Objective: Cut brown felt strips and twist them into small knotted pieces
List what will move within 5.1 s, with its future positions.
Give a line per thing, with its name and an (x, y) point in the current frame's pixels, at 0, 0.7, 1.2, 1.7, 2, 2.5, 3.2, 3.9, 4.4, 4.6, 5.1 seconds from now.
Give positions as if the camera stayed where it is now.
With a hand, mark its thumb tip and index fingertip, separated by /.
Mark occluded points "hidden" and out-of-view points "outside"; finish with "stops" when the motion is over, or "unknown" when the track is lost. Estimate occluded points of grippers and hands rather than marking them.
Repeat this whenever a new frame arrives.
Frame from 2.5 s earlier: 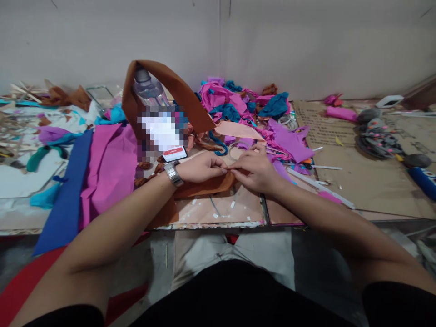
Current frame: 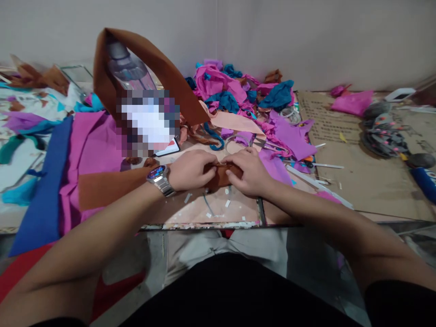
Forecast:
brown felt strip: (134, 181) (132, 180) (124, 184) (170, 192) (171, 192) (173, 191) (174, 191) (177, 192) (138, 181) stops
left hand: (214, 169)/(213, 171) (216, 175)/(215, 180) (211, 175)/(212, 178) (213, 177)/(211, 181) (217, 173)/(211, 179) (220, 170)/(212, 177) (220, 169)/(214, 175) (221, 168)/(218, 174) (223, 167)/(221, 171) (221, 167)/(220, 169) (219, 168)/(217, 171)
right hand: (229, 172)/(223, 165) (223, 173)/(222, 172) (222, 174)/(216, 173) (223, 175)/(217, 177) (222, 177)/(216, 174) (221, 173)/(219, 173) (223, 171)/(220, 172) (224, 168)/(223, 169) stops

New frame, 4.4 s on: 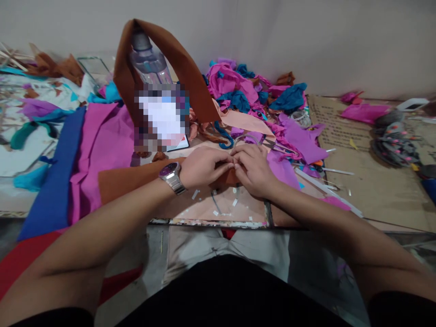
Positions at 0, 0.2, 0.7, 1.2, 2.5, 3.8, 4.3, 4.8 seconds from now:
brown felt strip: (149, 174) (149, 173) (148, 173) (146, 173) (145, 173) (185, 188) stops
left hand: (233, 166)/(230, 169) (231, 165)/(229, 167) (229, 166)/(226, 169) (227, 165)/(227, 168) (225, 167)/(223, 170) (225, 170)/(225, 173) (225, 170)/(224, 174) (214, 165)/(226, 169)

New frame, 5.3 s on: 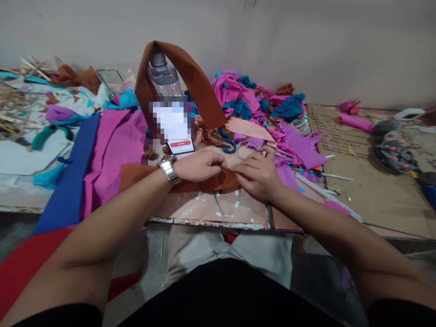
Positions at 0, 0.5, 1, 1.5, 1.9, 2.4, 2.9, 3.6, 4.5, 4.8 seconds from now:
brown felt strip: (188, 186) (189, 188) (189, 186) (189, 181) (153, 165) (154, 172) (220, 185) (220, 185) (224, 185) (224, 184)
left hand: (219, 169)/(223, 174) (231, 171)/(225, 177) (223, 167)/(230, 170) (213, 157)/(217, 160) (221, 168)/(226, 166) (227, 170)/(226, 173) (229, 168)/(227, 173) (232, 168)/(227, 173) (233, 169)/(230, 174) (234, 170)/(229, 173)

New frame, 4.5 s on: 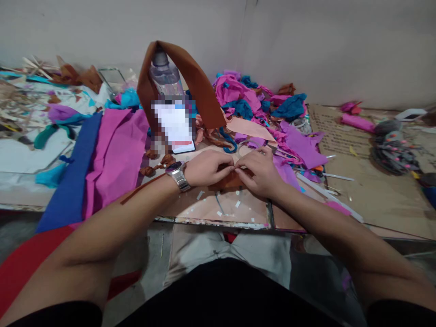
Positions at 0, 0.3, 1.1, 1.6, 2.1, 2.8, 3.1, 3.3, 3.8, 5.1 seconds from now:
left hand: (234, 169)/(230, 173) (235, 170)/(230, 173) (236, 170)/(231, 173) (234, 168)/(232, 171) (223, 163)/(225, 166) (220, 159)/(223, 160) (234, 170)/(229, 173) (233, 169)/(228, 172) (233, 172)/(230, 175) (232, 173)/(227, 179)

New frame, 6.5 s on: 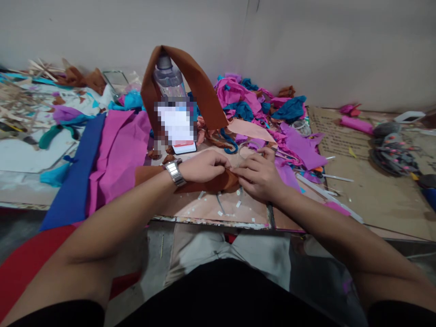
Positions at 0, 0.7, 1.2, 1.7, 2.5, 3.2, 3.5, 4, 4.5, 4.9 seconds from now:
brown felt strip: (203, 186) (203, 186) (205, 187) (217, 185) (221, 185) (225, 184) stops
left hand: (225, 169)/(228, 174) (235, 169)/(229, 175) stops
right hand: (239, 174)/(231, 173) (238, 171)/(236, 171) (236, 170)/(236, 170) (238, 170)/(237, 171) (239, 170)/(239, 172) stops

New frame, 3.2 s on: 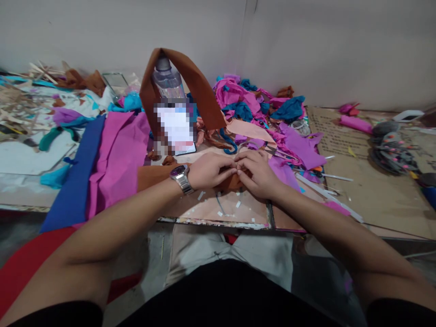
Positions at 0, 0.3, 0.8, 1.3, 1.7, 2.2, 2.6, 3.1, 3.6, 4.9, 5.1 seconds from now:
left hand: (237, 171)/(233, 174) (237, 171)/(234, 173) (237, 171)/(234, 174) (234, 170)/(233, 173) (235, 169)/(234, 171) (227, 168)/(230, 169) (233, 172)/(231, 174) (230, 177)/(227, 179) (233, 179)/(225, 179) (235, 175)/(230, 180) (235, 178)/(229, 181)

